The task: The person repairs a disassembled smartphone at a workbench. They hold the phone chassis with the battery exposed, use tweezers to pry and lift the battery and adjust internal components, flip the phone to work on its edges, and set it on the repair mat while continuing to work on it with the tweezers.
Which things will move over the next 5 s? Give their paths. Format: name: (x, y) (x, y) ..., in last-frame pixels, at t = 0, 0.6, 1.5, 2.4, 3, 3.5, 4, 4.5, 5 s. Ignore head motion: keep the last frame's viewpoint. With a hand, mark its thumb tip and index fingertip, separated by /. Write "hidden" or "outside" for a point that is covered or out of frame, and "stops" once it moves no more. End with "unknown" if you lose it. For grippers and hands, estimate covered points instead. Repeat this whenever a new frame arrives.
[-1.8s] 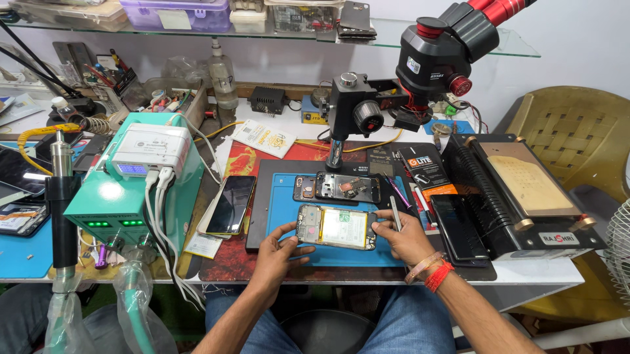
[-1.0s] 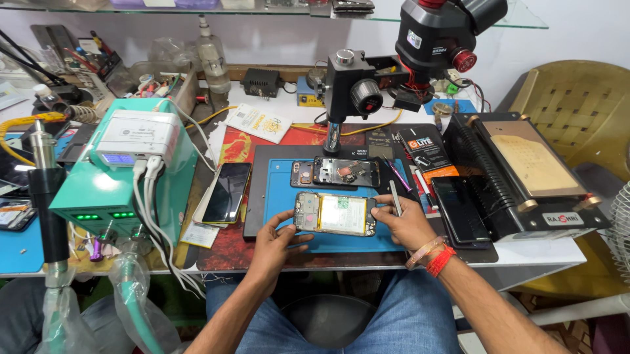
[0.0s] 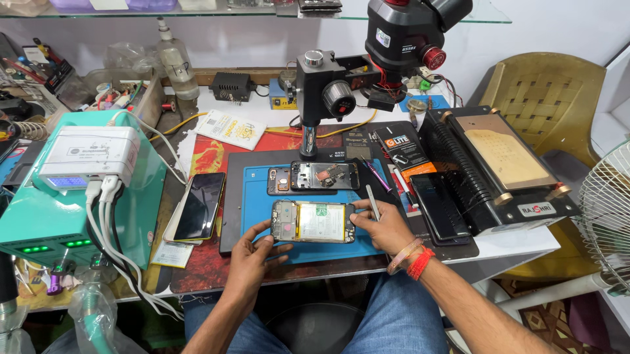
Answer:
phone chassis with exposed battery: (313, 222) (314, 220) (313, 226) (309, 244) (320, 252) (344, 267) (348, 270) (347, 268) (341, 266)
metal tweezers: (374, 206) (376, 204) (383, 218) (414, 213) (415, 208) (404, 218) stops
left hand: (270, 235)/(273, 222) (271, 233)/(275, 220) (267, 226)/(278, 207) (310, 251)/(312, 220) (321, 257)/(321, 221) (342, 277)/(344, 230) (346, 280)/(344, 227) (345, 277)/(344, 228) (338, 275)/(341, 227)
right hand: (354, 217)/(352, 207) (355, 216)/(353, 206) (366, 247)/(362, 233) (428, 183)/(406, 203) (416, 204)/(421, 199) (402, 217)/(416, 213) stops

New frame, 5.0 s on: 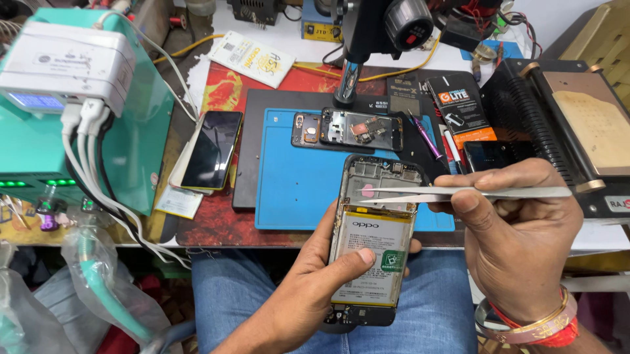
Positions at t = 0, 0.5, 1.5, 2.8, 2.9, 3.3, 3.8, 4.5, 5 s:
phone chassis with exposed battery: (372, 240) (367, 239) (342, 238) stops
metal tweezers: (461, 195) (455, 197) (449, 215) stops
left hand: (369, 252)/(375, 194) (362, 248)/(371, 192) (358, 267)/(339, 176) (362, 264)/(339, 174) stops
right hand: (465, 193)/(478, 191) (458, 198)/(473, 189) (441, 216)/(461, 208) (436, 219)/(459, 215) stops

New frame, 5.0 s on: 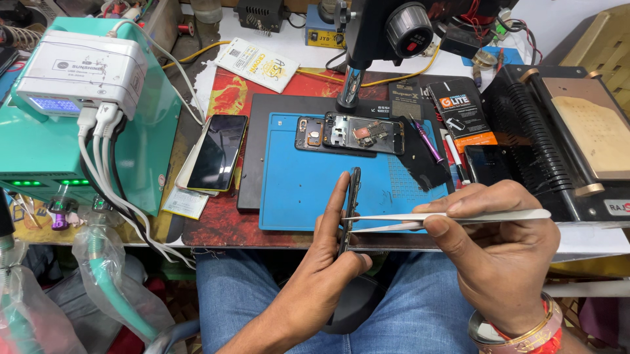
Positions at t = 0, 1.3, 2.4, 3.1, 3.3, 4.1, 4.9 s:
phone chassis with exposed battery: (345, 242) (346, 240) (345, 240) (344, 241) (345, 241) (347, 241) (357, 248)
metal tweezers: (448, 218) (443, 216) (441, 216) (444, 219) (444, 219) (461, 203) (463, 196)
left hand: (362, 263)/(343, 177) (372, 252)/(339, 175) (370, 253)/(339, 175) (371, 252)/(339, 175) (371, 252)/(339, 174) (372, 254)/(342, 176) (363, 253)/(377, 199)
right hand: (434, 218)/(455, 216) (433, 215)/(452, 205) (434, 216)/(450, 206) (430, 217)/(452, 216) (430, 218)/(451, 215) (451, 199)/(468, 201) (474, 193)/(467, 195)

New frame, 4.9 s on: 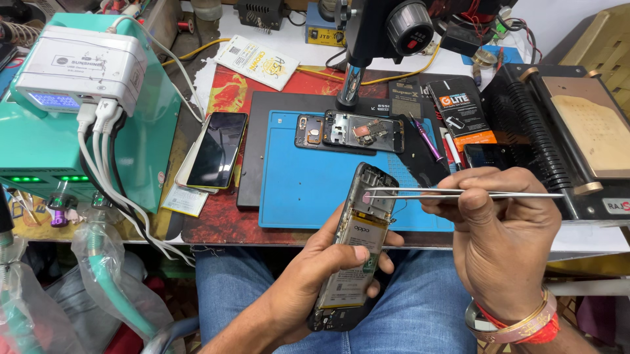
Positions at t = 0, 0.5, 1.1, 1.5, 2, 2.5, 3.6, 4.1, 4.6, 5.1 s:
phone chassis with exposed battery: (356, 246) (363, 255) (365, 258) (365, 258) (362, 257) (362, 258) (355, 252) (356, 251) stops
metal tweezers: (463, 194) (469, 199) (471, 196) (482, 190) (478, 194) (479, 195) (492, 182) (475, 183) (477, 183) (485, 169)
left hand: (362, 251)/(377, 197) (366, 259)/(393, 213) (368, 262)/(396, 218) (365, 261)/(398, 217) (362, 255)/(399, 217) (362, 257)/(400, 219) (352, 245)/(393, 216) (350, 244)/(394, 214) (350, 246)/(393, 213) (346, 242)/(388, 210)
right hand: (474, 191)/(466, 193) (477, 200)/(475, 201) (479, 200)/(475, 200) (497, 186)/(485, 195) (480, 190)/(475, 194) (482, 190)/(477, 194) (510, 168)/(497, 182) (491, 171)/(478, 175) (493, 173)/(480, 176) (515, 152)/(493, 158)

